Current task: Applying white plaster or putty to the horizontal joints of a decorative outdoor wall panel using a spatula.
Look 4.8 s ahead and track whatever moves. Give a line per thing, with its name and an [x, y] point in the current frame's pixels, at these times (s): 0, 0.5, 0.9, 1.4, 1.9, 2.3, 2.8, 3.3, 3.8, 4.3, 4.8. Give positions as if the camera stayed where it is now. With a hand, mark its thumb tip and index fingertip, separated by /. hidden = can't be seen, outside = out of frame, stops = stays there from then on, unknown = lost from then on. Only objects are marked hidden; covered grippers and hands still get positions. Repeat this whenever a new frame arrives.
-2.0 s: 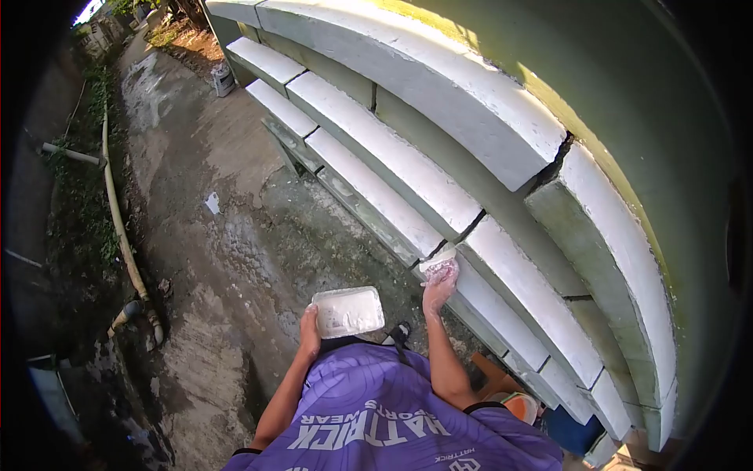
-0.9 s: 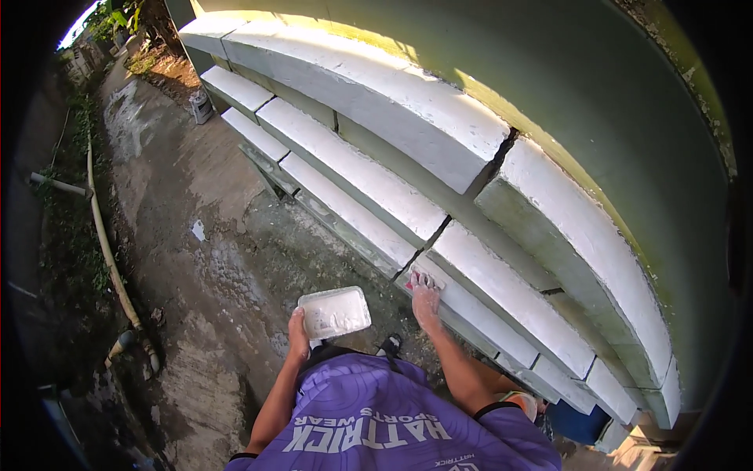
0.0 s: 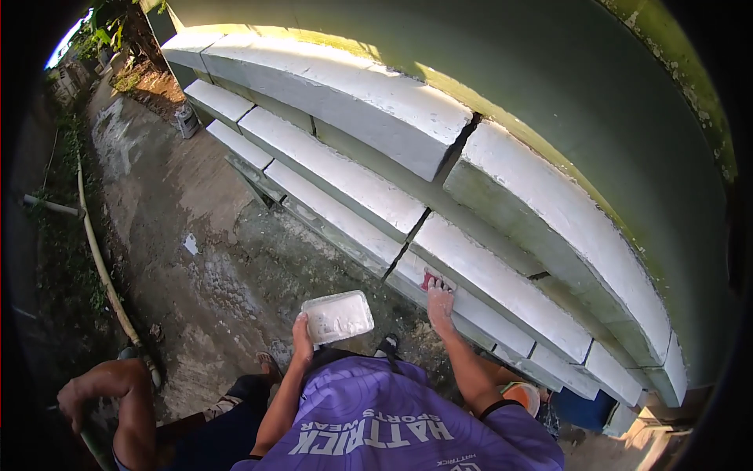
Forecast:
white rectangular plastic putty tray: [338, 318] [350, 315] [362, 305] [375, 289] [368, 284] [370, 284] [366, 286] [363, 293] [362, 295] [364, 303] [378, 323]
red plaster-covered putty spatula: [438, 281] [421, 272] [437, 278] [424, 269] [416, 266] [425, 275] [441, 280] [414, 263] [408, 264] [426, 285] [376, 310]
left hand: [302, 315]/[313, 313] [313, 311]/[324, 310] [326, 306]/[331, 301] [338, 290]/[345, 286] [331, 287]/[339, 282] [332, 288]/[341, 283] [330, 292]/[337, 286] [327, 300]/[332, 293] [324, 304]/[329, 298] [325, 311]/[325, 303] [339, 320]/[344, 312]
right hand: [432, 289]/[433, 280] [416, 281]/[418, 271] [436, 293]/[432, 281] [429, 288]/[426, 275] [421, 283]/[415, 268] [431, 289]/[428, 280] [444, 289]/[445, 284] [422, 273]/[422, 266] [414, 278]/[412, 271] [441, 302]/[435, 283] [404, 311]/[382, 295]

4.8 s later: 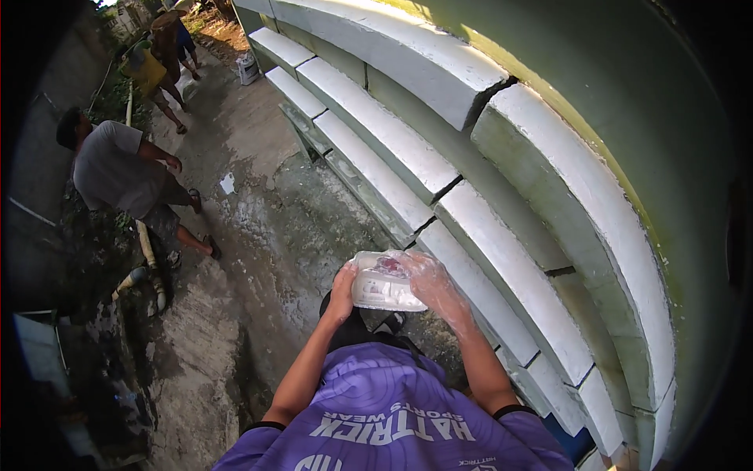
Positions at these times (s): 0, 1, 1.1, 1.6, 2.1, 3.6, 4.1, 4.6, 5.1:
white rectangular plastic putty tray: [387, 284] [315, 291] [320, 290] [336, 289] [307, 292] [302, 295] [303, 292] [308, 294] [318, 290]
red plaster-covered putty spatula: [387, 265] [356, 275] [361, 285] [446, 319] [474, 285] [454, 285] [466, 276] [463, 272] [487, 302]
left hand: [349, 269]/[357, 264] [277, 280]/[290, 277] [283, 278]/[294, 274] [299, 277]/[314, 273] [272, 291]/[285, 285] [268, 294]/[280, 288] [268, 289]/[282, 284] [271, 294]/[285, 289] [281, 289]/[293, 284]
right hand: [414, 273]/[396, 251] [360, 287]/[363, 277] [362, 298]/[366, 287] [438, 326]/[447, 322] [471, 291]/[474, 279] [449, 298]/[455, 280] [454, 283]/[465, 270] [448, 280]/[456, 262] [470, 315]/[478, 300]

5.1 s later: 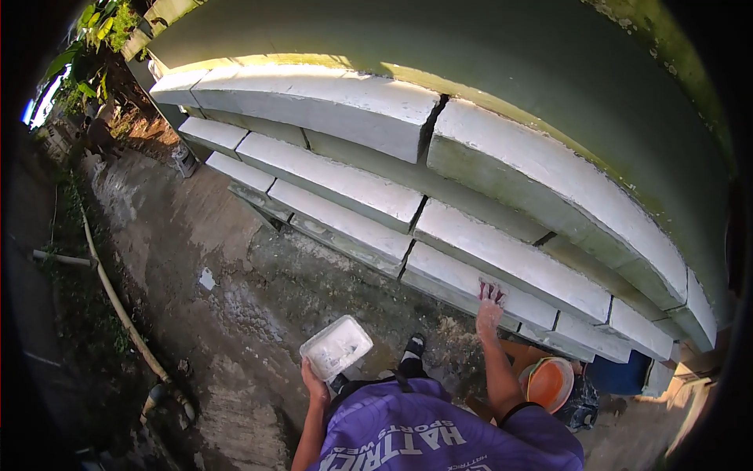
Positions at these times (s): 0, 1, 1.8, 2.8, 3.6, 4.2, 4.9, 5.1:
white rectangular plastic putty tray: [337, 347] [324, 358] [332, 355] [333, 354] [333, 351] [332, 354] [324, 364] [318, 370]
red plaster-covered putty spatula: [492, 291] [464, 277] [436, 289] [471, 305] [492, 307] [450, 294] [442, 257] [423, 275]
left hand: [303, 359]/[311, 351] [289, 368]/[301, 357] [297, 365]/[307, 353] [298, 363]/[308, 353] [298, 359]/[307, 349] [297, 364]/[305, 354] [290, 380]/[299, 370] [286, 385]/[294, 374]
right hand: [482, 310]/[483, 293] [461, 291]/[460, 283] [434, 298]/[432, 285] [469, 312]/[472, 296] [485, 317]/[488, 303] [449, 304]/[446, 291] [433, 270]/[431, 257] [425, 281]/[420, 270]

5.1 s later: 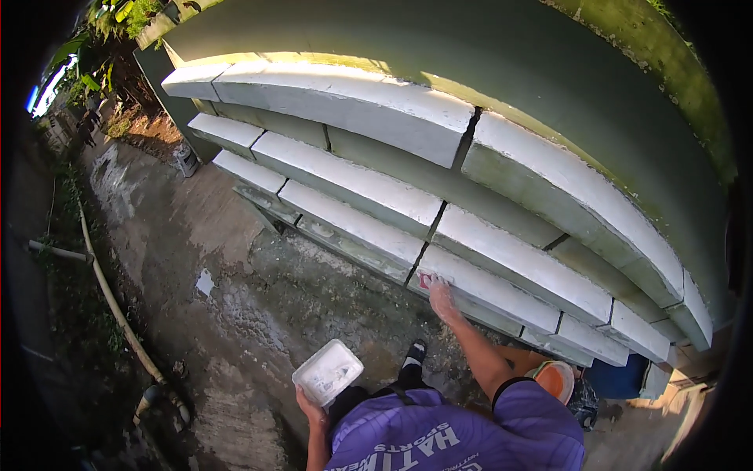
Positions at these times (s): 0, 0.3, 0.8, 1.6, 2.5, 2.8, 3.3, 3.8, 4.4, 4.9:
white rectangular plastic putty tray: [328, 372] [327, 369] [332, 365] [323, 375] [321, 381] [321, 379] [325, 371] [336, 358] stops
red plaster-covered putty spatula: [434, 280] [447, 260] [434, 257] hidden [421, 244] [426, 250] [455, 290] [443, 267] [441, 263] [458, 280]
left hand: [296, 387]/[303, 375] [294, 385]/[304, 374] [300, 380]/[310, 368] [294, 393]/[300, 383] [294, 400]/[299, 390] [294, 398]/[299, 388] [295, 387]/[301, 378] [302, 369]/[310, 360] [296, 376]/[306, 365] [300, 370]/[310, 360]
right hand: [436, 286]/[431, 275] [440, 270]/[437, 261] [431, 265]/[427, 261] [413, 258]/[416, 258] [415, 263]/[417, 264] [424, 268]/[427, 267] [458, 296]/[455, 290] [436, 278]/[435, 263] [431, 276]/[432, 261] [446, 290]/[447, 275]

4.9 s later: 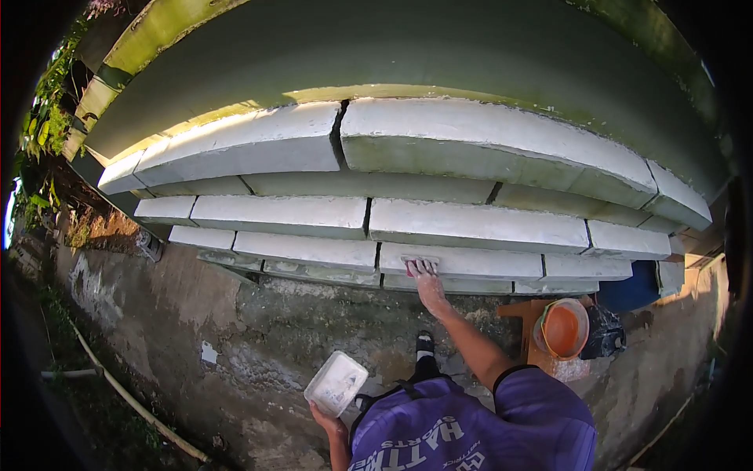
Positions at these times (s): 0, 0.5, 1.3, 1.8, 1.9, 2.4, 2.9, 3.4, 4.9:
white rectangular plastic putty tray: [337, 384] [348, 358] [347, 371] [340, 384] [343, 385] [370, 378] [398, 350] [368, 369] [367, 372]
red plaster-covered putty spatula: [420, 265] [410, 292] [340, 371] [335, 353] [344, 353] [392, 358] [433, 307] [494, 279] [413, 252]
left hand: [309, 404]/[315, 392] [315, 376]/[320, 366] [310, 374]/[315, 365] [301, 392]/[311, 381] [304, 393]/[312, 383] [333, 385]/[338, 374] [366, 368]/[368, 360] [336, 386]/[341, 376] [341, 399]/[344, 388]
right hand: [413, 279]/[408, 265] [421, 297]/[418, 281] [357, 366]/[337, 357] [343, 353]/[339, 341] [351, 355]/[347, 343] [401, 362]/[401, 349] [444, 312]/[440, 302] [497, 281]/[497, 276] [421, 251]/[412, 243]

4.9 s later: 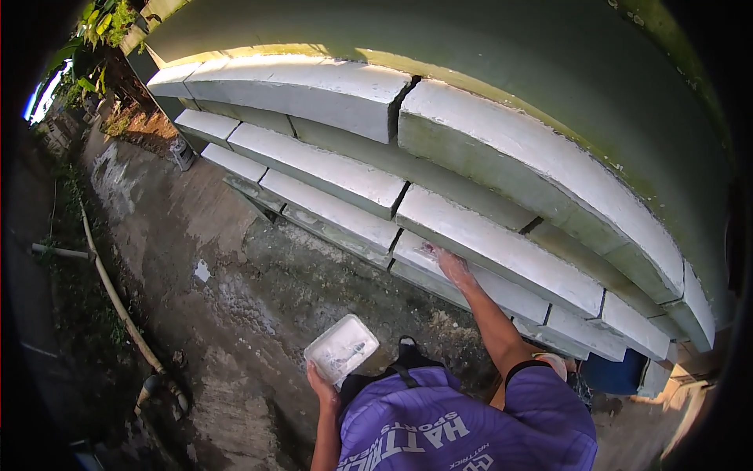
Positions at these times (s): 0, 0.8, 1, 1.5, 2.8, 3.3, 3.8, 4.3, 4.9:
white rectangular plastic putty tray: [341, 349] [339, 355] [335, 359] [330, 360] [323, 364] [321, 367] [327, 365] [325, 365] [322, 371]
red plaster-covered putty spatula: [431, 250] [431, 267] [422, 270] [414, 263] [447, 272] [458, 278] [408, 260] [446, 271] [420, 247]
left hand: [306, 364]/[314, 355] [306, 371]/[313, 361] [302, 374]/[309, 365] [297, 378]/[304, 369] [290, 383]/[297, 372] [291, 386]/[296, 374] [294, 381]/[299, 371] [294, 383]/[298, 372] [293, 391]/[298, 380]
right hand: [438, 252]/[432, 241] [429, 280]/[423, 265] [426, 282]/[421, 263] [414, 278]/[411, 260] [435, 281]/[441, 266] [452, 291]/[455, 274] [404, 268]/[408, 253] [437, 281]/[441, 264] [417, 263]/[415, 247]

